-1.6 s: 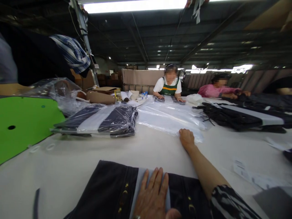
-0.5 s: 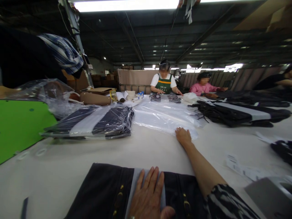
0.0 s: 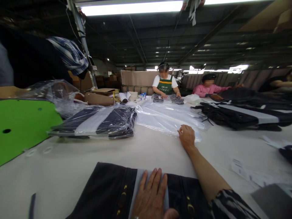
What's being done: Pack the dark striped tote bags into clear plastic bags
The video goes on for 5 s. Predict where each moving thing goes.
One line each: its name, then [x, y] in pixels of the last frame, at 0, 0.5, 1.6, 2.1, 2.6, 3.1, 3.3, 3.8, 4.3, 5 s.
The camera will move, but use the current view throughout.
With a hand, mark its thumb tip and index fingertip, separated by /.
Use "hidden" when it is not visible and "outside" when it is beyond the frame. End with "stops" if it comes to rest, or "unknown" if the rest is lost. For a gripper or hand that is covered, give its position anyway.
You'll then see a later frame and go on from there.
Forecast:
clear plastic bag: [166, 119] [166, 119] [170, 114] hidden hidden hidden hidden hidden hidden hidden
left hand: [171, 213]/[167, 176] [164, 190]/[166, 175] [174, 202]/[165, 172] unknown
right hand: [179, 130]/[180, 131] [177, 132]/[177, 132] [189, 75]/[189, 85] unknown

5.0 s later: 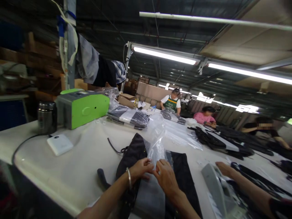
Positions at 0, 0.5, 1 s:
clear plastic bag: [156, 145] [159, 151] [156, 144]
left hand: [155, 165]/[153, 163] [157, 172]/[150, 176] [158, 152]/[161, 150]
right hand: [155, 168]/[157, 172] [177, 154]/[183, 163] [166, 163]/[167, 160]

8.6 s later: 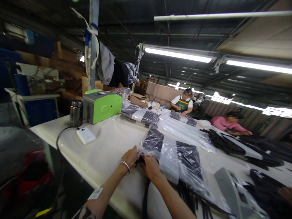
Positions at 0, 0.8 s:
left hand: [138, 151]/[137, 152] [131, 150]/[131, 152]

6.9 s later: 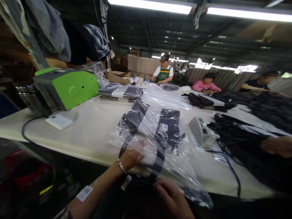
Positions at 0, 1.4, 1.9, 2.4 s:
clear plastic bag: [157, 140] [155, 134] [154, 135] [152, 135]
left hand: [145, 155]/[149, 150] [129, 146]/[124, 146] [136, 153]/[135, 151] [130, 154]/[130, 160]
right hand: [153, 179]/[149, 178] [140, 177]/[139, 169] [147, 158]/[147, 148] [154, 146]/[152, 142]

